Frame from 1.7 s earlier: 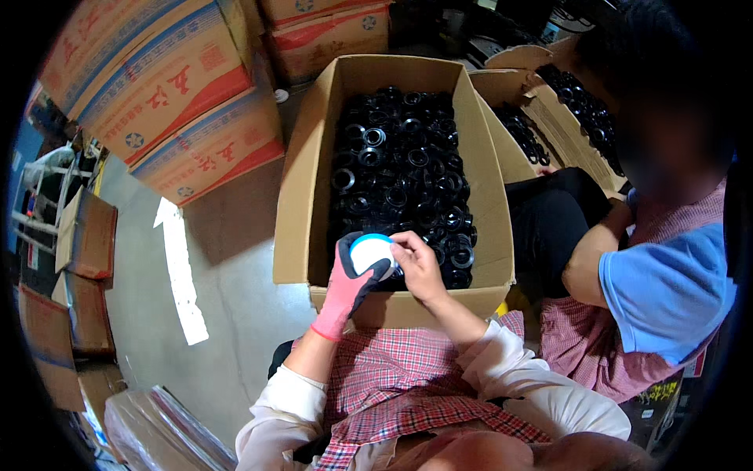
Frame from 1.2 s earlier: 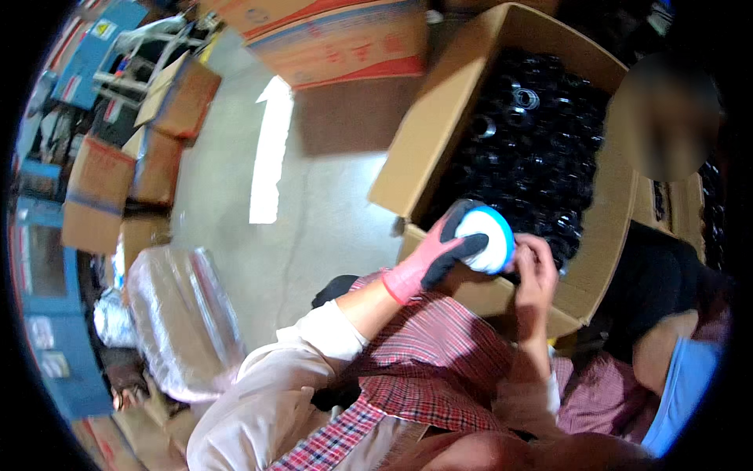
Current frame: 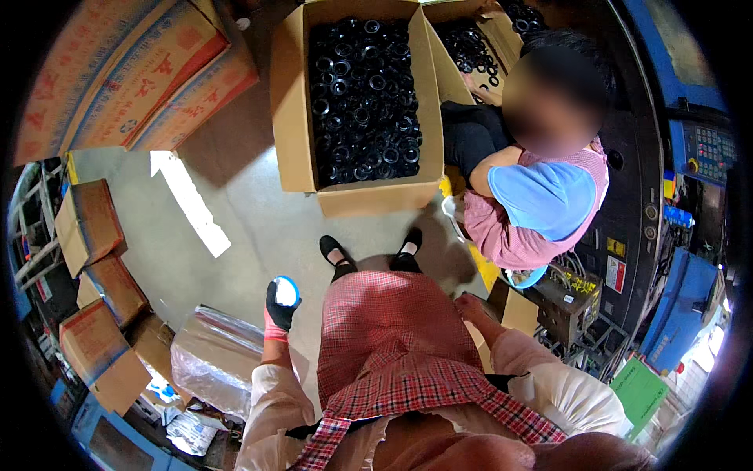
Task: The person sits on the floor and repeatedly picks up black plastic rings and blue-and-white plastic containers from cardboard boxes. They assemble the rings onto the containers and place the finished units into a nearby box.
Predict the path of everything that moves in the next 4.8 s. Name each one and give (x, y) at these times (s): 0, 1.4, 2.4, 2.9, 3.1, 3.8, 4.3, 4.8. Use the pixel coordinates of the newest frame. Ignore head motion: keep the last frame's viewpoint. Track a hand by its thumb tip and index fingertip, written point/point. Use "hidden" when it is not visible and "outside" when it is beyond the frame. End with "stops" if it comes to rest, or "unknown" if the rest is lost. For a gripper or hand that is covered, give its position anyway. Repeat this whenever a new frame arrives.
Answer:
blue and white assembled lid: (285, 291) (289, 335) (314, 388) (336, 443) (305, 448) (261, 470) (191, 449) (191, 391)
left hand: (277, 290)/(276, 280) (271, 333)/(276, 324) (303, 395)/(305, 383) (334, 452)/(332, 442) (304, 456)/(302, 446) outside/(260, 469) (190, 454)/(189, 446) (166, 418)/(168, 416)
right hand: (454, 303)/(456, 304) (463, 243)/(464, 240) (382, 252)/(389, 239) (323, 370)/(319, 362) (302, 399)/(299, 390) (252, 424)/(251, 418) (198, 455)/(190, 444) (188, 396)/(194, 386)

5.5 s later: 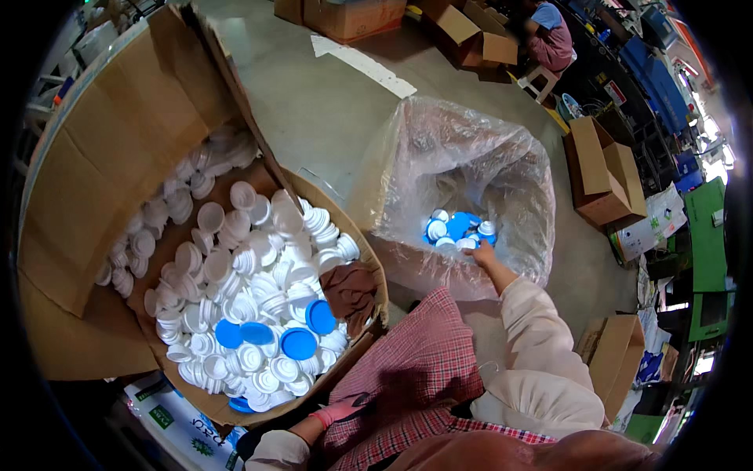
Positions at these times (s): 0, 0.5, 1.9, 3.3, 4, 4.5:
left hand: (369, 405)/(371, 395) (358, 398)/(356, 376) (213, 363)/(193, 353) (198, 337)/(183, 326) (222, 366)/(201, 360) (178, 377)/(148, 372)
right hand: (460, 252)/(479, 239) (472, 260)/(478, 254) (321, 366)/(325, 359) stops

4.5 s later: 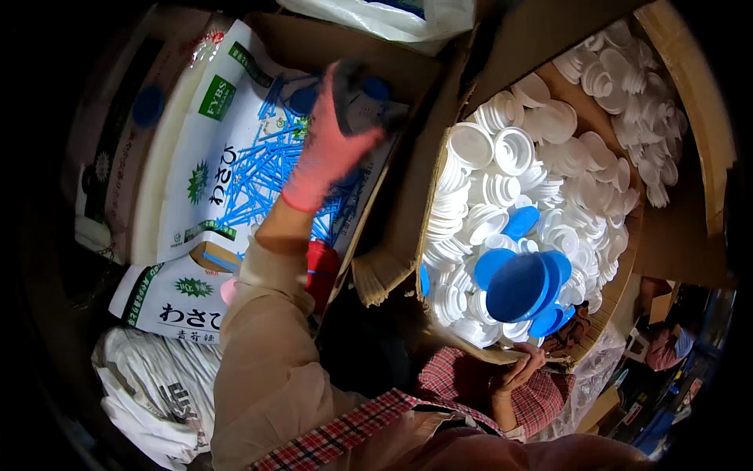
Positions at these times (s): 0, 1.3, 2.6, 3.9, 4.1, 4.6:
white plastic insert: hidden hidden hidden (597, 354) (600, 340) (605, 332)
blue plastic lid: (147, 106) (147, 106) (256, 73) (591, 347) (593, 342) (594, 322)
left hand: (387, 139)/(352, 66) (460, 256)/(506, 191) (232, 80)/(224, 60) (604, 286)/(617, 304) (607, 309)/(607, 296) (612, 296)/(613, 284)
right hand: (525, 357)/(521, 349) (527, 353)/(523, 344) (518, 341)/(517, 335) (609, 368)/(621, 324) (599, 363)/(610, 314) (605, 348)/(616, 315)

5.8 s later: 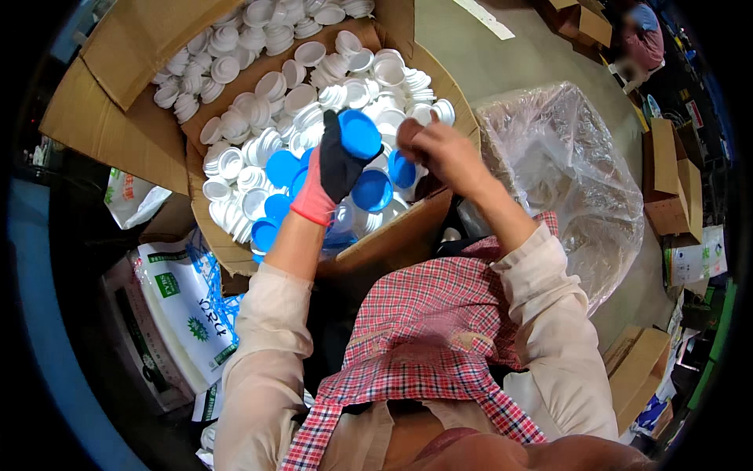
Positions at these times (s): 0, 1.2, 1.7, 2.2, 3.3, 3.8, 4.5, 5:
brown cloth: (428, 186) (406, 199) (393, 176) (413, 167) (407, 163) (350, 178) (398, 169) (365, 166)
blue plastic lid: (301, 185) (301, 185) (301, 185) (301, 185) (301, 185) (316, 175) (366, 162) hidden
blue plastic lid: (315, 161) (315, 161) (315, 161) (315, 161) (315, 161) (319, 159) (324, 156) (340, 153)
left hand: (360, 133)/(352, 117) (357, 158)/(370, 159) (350, 144)/(352, 132) (365, 161)/(354, 142) (353, 149)/(343, 123) (312, 173)/(306, 159) (338, 148)/(306, 133) (337, 148)/(337, 127)
right hand: (421, 157)/(415, 145) (413, 199)/(405, 184) (393, 170)/(386, 157) (405, 149)/(406, 135) (404, 144)/(399, 130) (362, 181)/(344, 159) (399, 146)/(393, 133) (370, 157)/(366, 136)

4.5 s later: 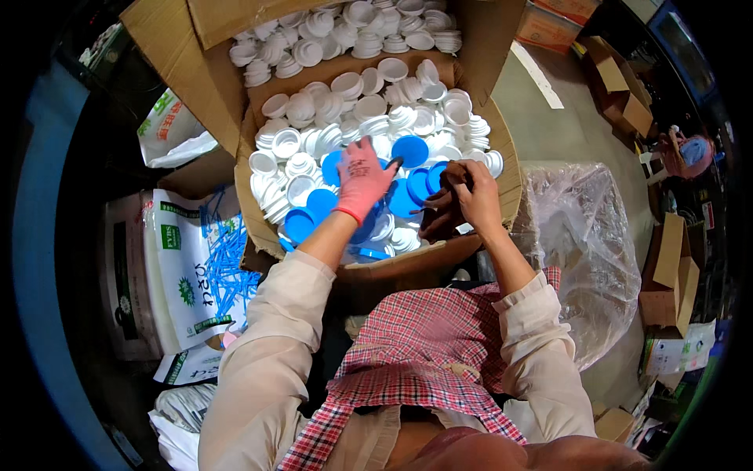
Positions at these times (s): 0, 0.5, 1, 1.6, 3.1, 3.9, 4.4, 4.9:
brown cloth: (447, 201) (425, 189) (423, 196) (425, 199) (407, 183) (445, 191) (413, 212) (374, 192)
blue plastic lid: (379, 168) (401, 170) (405, 183) (417, 165) hidden hidden hidden hidden
blue plastic lid: (366, 225) (366, 225) (366, 225) (366, 225) hidden (397, 226) (398, 226) (357, 178)
left hand: (395, 165)/(370, 142) (401, 165)/(404, 146) (415, 184)/(409, 162) (365, 189)/(358, 170) (377, 149)/(389, 145) (379, 221)/(371, 195) (371, 213)/(378, 200) (341, 141)/(391, 152)
right hand: (454, 181)/(453, 168) (432, 183)/(435, 163) (433, 190)/(433, 173) (430, 194)/(432, 174) (415, 198)/(410, 173) (455, 185)/(455, 164) (412, 226)/(409, 202) (394, 212)/(379, 189)

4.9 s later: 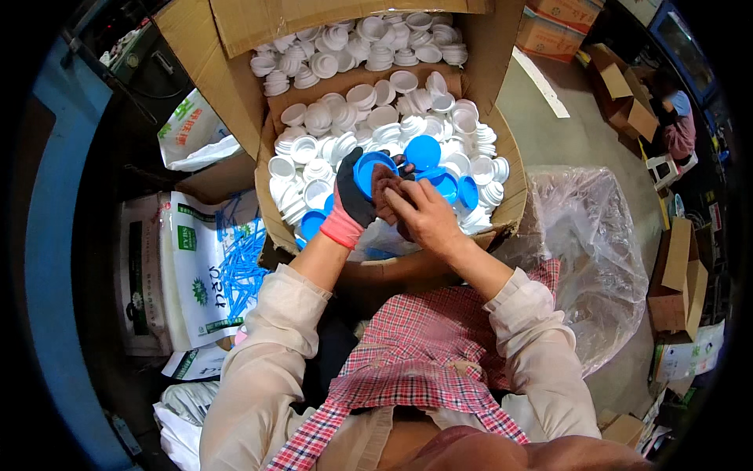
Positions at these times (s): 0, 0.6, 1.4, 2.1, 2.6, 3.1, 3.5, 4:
brown cloth: (387, 193) (448, 193) (392, 193) (425, 198) (383, 198) (425, 207) (413, 200) (392, 195)
blue plastic lid: (373, 173) (435, 183) (435, 183) hidden hidden hidden hidden hidden
blue plastic lid: (376, 253) (376, 253) (371, 184) (397, 199) hidden hidden hidden hidden
blue plastic lid: (331, 204) (331, 204) hidden hidden (382, 183) (395, 201) (395, 201) hidden
blue plastic lid: (313, 225) (313, 225) (313, 225) (313, 225) (313, 225) (313, 225) (338, 206) (388, 225)
left hand: (357, 146)/(403, 157) (369, 241)/(369, 233) (391, 198)/(403, 177) (357, 210)/(336, 190) (372, 171)/(399, 173) (351, 190)/(352, 175) (330, 200)/(324, 190) (381, 191)/(398, 179)
right hand: (406, 212)/(392, 190) (458, 198)/(451, 176) (405, 218)/(393, 196) (435, 210)/(429, 188) (401, 221)/(391, 199) (432, 210)/(427, 198) (427, 217)/(417, 191) (398, 219)/(389, 196)

